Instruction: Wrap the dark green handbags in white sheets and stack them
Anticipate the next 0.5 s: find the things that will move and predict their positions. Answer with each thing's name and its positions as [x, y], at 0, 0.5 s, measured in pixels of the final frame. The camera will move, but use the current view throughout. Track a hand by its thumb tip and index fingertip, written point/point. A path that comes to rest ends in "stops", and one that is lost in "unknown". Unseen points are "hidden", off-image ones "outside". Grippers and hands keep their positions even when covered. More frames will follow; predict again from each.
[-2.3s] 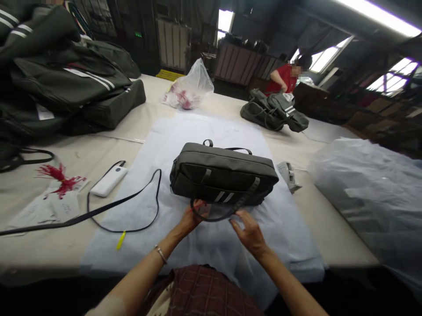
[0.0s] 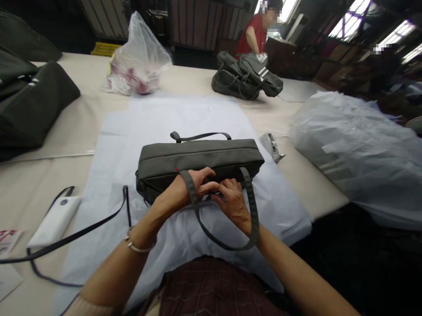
left hand: [215, 182]/[213, 178] [212, 158]/[212, 164]

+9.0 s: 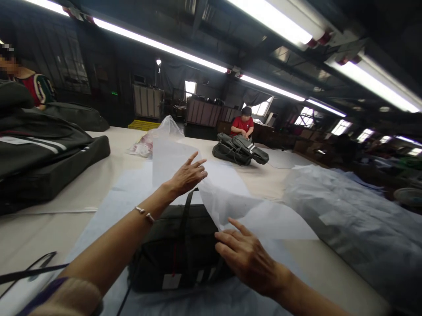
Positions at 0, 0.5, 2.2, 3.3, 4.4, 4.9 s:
white wrapping sheet: [221, 200] [215, 223] [207, 234] [192, 261] [186, 252] [193, 250]
left hand: [202, 175]/[203, 178] [181, 202]/[183, 204] unknown
right hand: [227, 247]/[219, 250] [215, 244]/[214, 222] [231, 272]/[218, 271] [254, 276]/[240, 270] [253, 270]/[236, 266] [250, 267]/[236, 259]

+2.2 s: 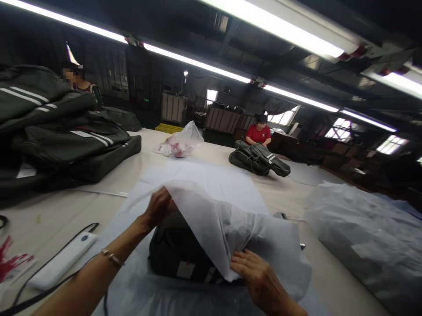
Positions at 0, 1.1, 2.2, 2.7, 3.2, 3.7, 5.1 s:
white wrapping sheet: [221, 233] [205, 254] [200, 246] [207, 245] [219, 255] [210, 258] [206, 272]
right hand: [243, 273]/[230, 269] [266, 284]/[251, 275] [265, 280]/[248, 270] [262, 275]/[248, 264] [258, 276]/[247, 264] [257, 277]/[246, 267] outside

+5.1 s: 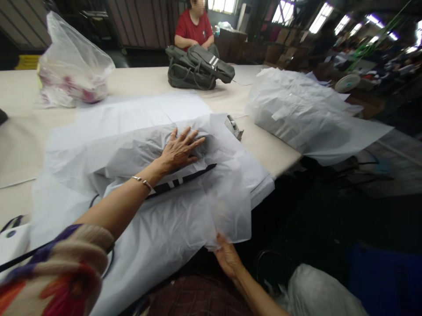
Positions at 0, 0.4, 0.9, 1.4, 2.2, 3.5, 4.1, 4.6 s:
white wrapping sheet: [168, 184] [173, 192] [164, 191] [149, 174] [165, 153] [152, 172] [161, 166] [148, 174]
right hand: [219, 236]/[219, 229] [229, 243]/[228, 238] [228, 220]/[227, 218] [193, 143]/[197, 143] [192, 137]/[187, 133] [183, 133]/[188, 131] stops

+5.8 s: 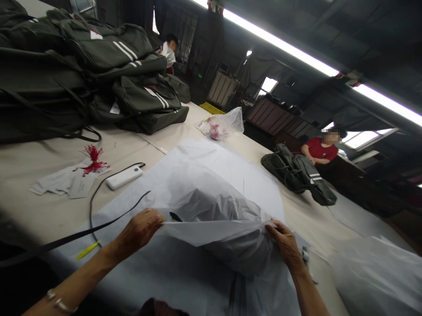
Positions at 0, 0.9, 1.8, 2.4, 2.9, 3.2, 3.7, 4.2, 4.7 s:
white wrapping sheet: [214, 221] [218, 214] [220, 210] [221, 209] [223, 208] [218, 208] [220, 210] [221, 211] [217, 210]
left hand: [161, 223]/[163, 226] [165, 179]/[165, 168] [261, 221]/[262, 204] [266, 214]/[254, 214] [265, 212]/[263, 214] [261, 209]/[261, 209] [260, 211]/[258, 211] stops
right hand: [267, 226]/[266, 225] [266, 223]/[266, 223] [267, 220]/[267, 224] [277, 235]/[276, 230] [298, 227]/[300, 230] [295, 230]/[297, 228] [314, 236]/[315, 243] [319, 278]/[308, 280] [318, 276]/[306, 280]

